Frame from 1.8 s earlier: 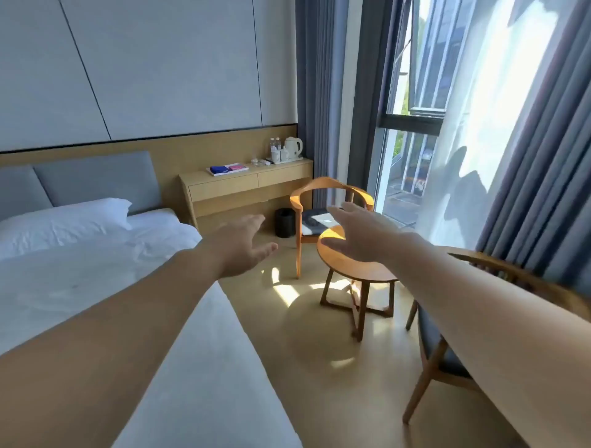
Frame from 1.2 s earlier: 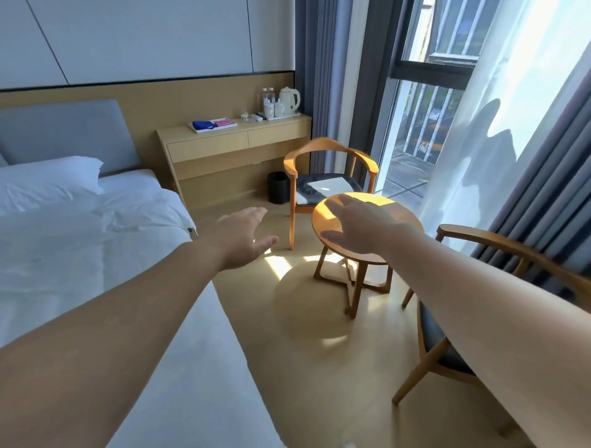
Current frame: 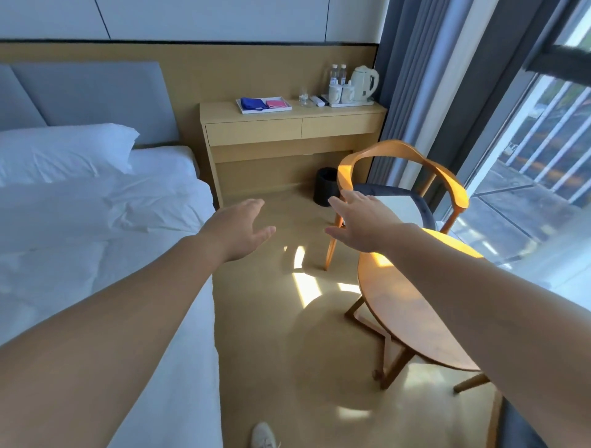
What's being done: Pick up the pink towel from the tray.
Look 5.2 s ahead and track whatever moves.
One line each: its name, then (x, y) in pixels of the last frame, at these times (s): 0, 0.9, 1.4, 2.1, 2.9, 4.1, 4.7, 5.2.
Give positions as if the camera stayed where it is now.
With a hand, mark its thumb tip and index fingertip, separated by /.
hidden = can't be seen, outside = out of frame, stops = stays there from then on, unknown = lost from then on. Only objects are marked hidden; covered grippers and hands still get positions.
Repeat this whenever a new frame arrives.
left hand: (274, 224)/(261, 194) (267, 153)/(258, 140) (271, 132)/(262, 122) (243, 104)/(238, 98) (258, 91)/(254, 86) (257, 87)/(255, 84) (256, 91)/(255, 89) (265, 89)/(264, 86)
right hand: (322, 227)/(327, 196) (302, 157)/(307, 142) (303, 134)/(306, 123) (269, 106)/(274, 100) (279, 97)/(282, 93) (271, 95)/(276, 93) (275, 105)/(270, 103) (274, 95)/(275, 93)

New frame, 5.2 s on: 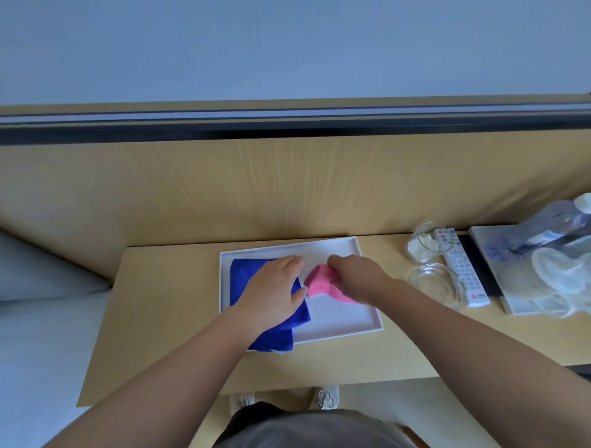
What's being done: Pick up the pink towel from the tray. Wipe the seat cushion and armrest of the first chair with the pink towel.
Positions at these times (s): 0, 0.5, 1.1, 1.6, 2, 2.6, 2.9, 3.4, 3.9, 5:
pink towel: (328, 283) (322, 288) (374, 390) outside outside outside outside outside outside outside
left hand: (306, 284)/(303, 256) (306, 273)/(302, 276) (360, 357)/(359, 362) outside outside outside outside outside outside outside
right hand: (333, 275)/(337, 271) (323, 286)/(333, 286) (397, 417)/(397, 408) outside outside outside outside outside outside outside

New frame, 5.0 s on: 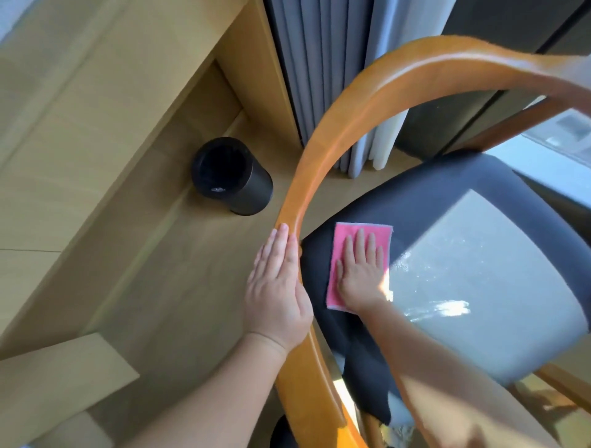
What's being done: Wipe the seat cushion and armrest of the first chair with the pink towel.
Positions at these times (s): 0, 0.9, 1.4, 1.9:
pink towel: (360, 265) (355, 324) (345, 248) (361, 309)
left hand: (294, 272)/(293, 231) (299, 281)/(310, 259) (306, 284)/(307, 298) (306, 289)/(306, 306)
right hand: (341, 258)/(354, 234) (328, 332)/(326, 300) (315, 245)/(323, 222) (332, 312)/(330, 283)

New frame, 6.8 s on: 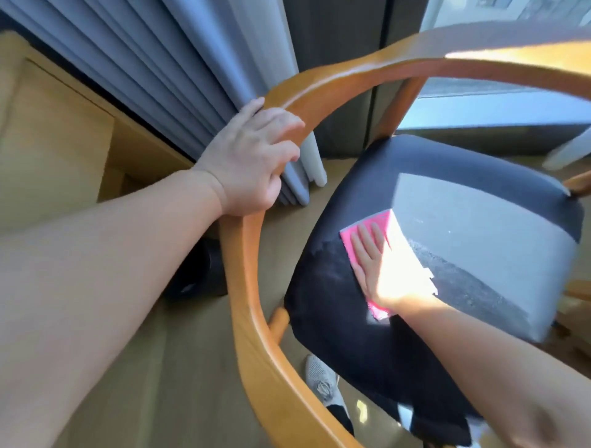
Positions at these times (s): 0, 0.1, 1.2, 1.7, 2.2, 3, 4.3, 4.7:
pink towel: hidden (375, 262) hidden hidden (491, 297) (377, 241) (406, 167) (410, 188)
left hand: (268, 170)/(281, 160) (273, 164)/(286, 156) (290, 194)/(296, 186) (290, 190)/(295, 186) (285, 189)/(294, 187) (393, 74)/(382, 59) (400, 74)/(385, 64) unknown

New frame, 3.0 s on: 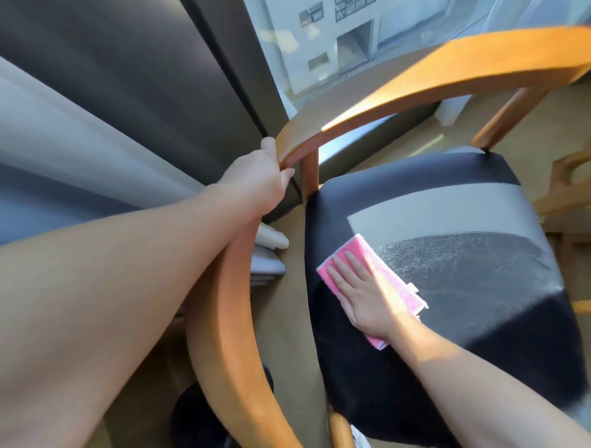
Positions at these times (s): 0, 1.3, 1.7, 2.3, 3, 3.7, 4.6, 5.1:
pink towel: (371, 291) (348, 207) (363, 223) (391, 252) (409, 221) (436, 259) (461, 213) (477, 209)
right hand: (339, 290)/(331, 268) (320, 189)/(326, 176) unknown

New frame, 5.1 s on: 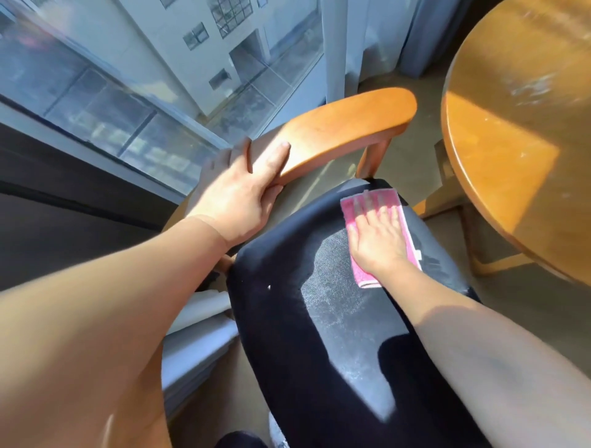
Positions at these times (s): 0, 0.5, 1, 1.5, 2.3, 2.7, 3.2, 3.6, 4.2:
pink towel: (380, 236) (393, 235) (443, 302) (460, 326) hidden hidden hidden outside outside
left hand: (279, 183)/(283, 142) (281, 181)/(284, 141) (274, 187)/(274, 142) (246, 317)/(251, 267) unknown
right hand: (355, 227)/(361, 201) (369, 221)/(381, 199) (445, 291)/(463, 268) (484, 303)/(465, 287) unknown

